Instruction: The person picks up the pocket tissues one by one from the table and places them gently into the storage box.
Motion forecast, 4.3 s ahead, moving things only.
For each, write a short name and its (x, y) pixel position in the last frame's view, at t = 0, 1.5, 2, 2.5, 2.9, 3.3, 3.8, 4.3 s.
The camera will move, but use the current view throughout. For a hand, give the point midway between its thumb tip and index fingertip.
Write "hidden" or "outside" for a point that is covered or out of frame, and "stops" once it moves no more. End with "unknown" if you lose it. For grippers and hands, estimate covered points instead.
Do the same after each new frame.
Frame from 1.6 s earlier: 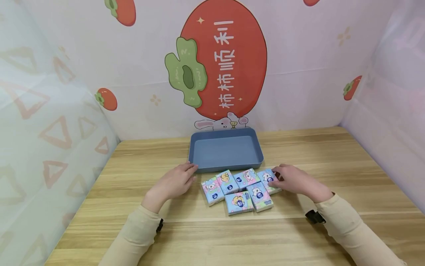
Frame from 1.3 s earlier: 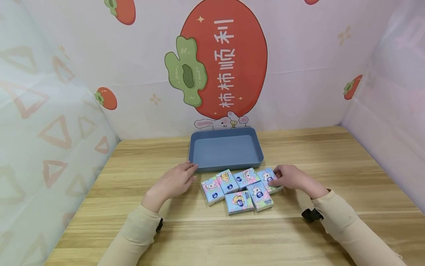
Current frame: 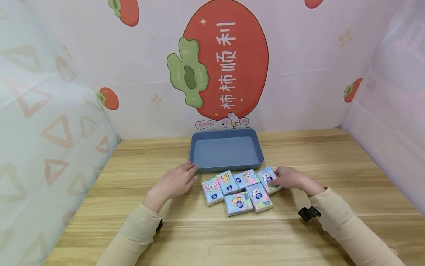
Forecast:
blue pocket tissue pack with white cartoon character: (270, 180) (257, 153) (244, 148) (234, 145) (227, 143) (219, 144) (214, 142) (211, 142)
right hand: (270, 183) (260, 152) (245, 146) (235, 142) (229, 141) (220, 140) (215, 137) (213, 135)

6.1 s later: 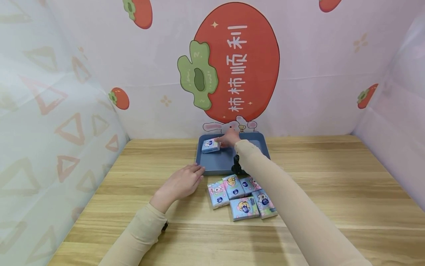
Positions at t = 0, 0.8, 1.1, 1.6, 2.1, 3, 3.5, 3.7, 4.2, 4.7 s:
right hand: (218, 136) (216, 141) (216, 141) (216, 142) (216, 142) (219, 144) (224, 145) (226, 148) (236, 156) (243, 167)

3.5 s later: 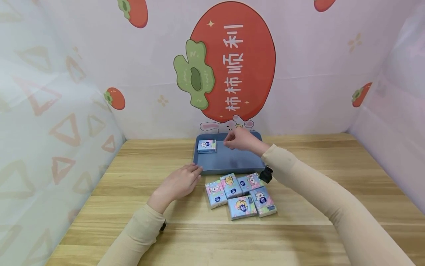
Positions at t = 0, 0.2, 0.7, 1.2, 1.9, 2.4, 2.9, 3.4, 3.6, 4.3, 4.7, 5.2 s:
right hand: (221, 145) (224, 147) (233, 155) (240, 166) (250, 175) (256, 183) (262, 193) (264, 203) stops

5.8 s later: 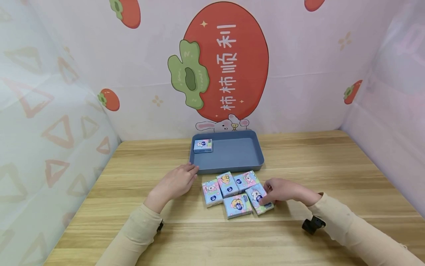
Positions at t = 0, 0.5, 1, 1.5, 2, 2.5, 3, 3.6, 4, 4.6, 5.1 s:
blue pocket tissue pack with white cartoon character: (260, 199) (260, 196) (259, 187) (256, 178) (251, 170) (246, 162) (238, 156) (232, 149) (229, 145) (225, 143) (224, 144)
right hand: (261, 201) (261, 197) (260, 187) (256, 175) (253, 167) (248, 159) (240, 152) (233, 146) (230, 142) (228, 138) (226, 138)

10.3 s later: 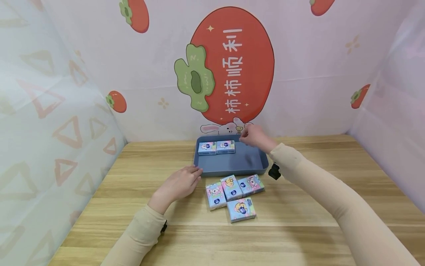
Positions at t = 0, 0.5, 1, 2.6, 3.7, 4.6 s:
right hand: (237, 140) (238, 145) (240, 153) (250, 177) (251, 185) (253, 187)

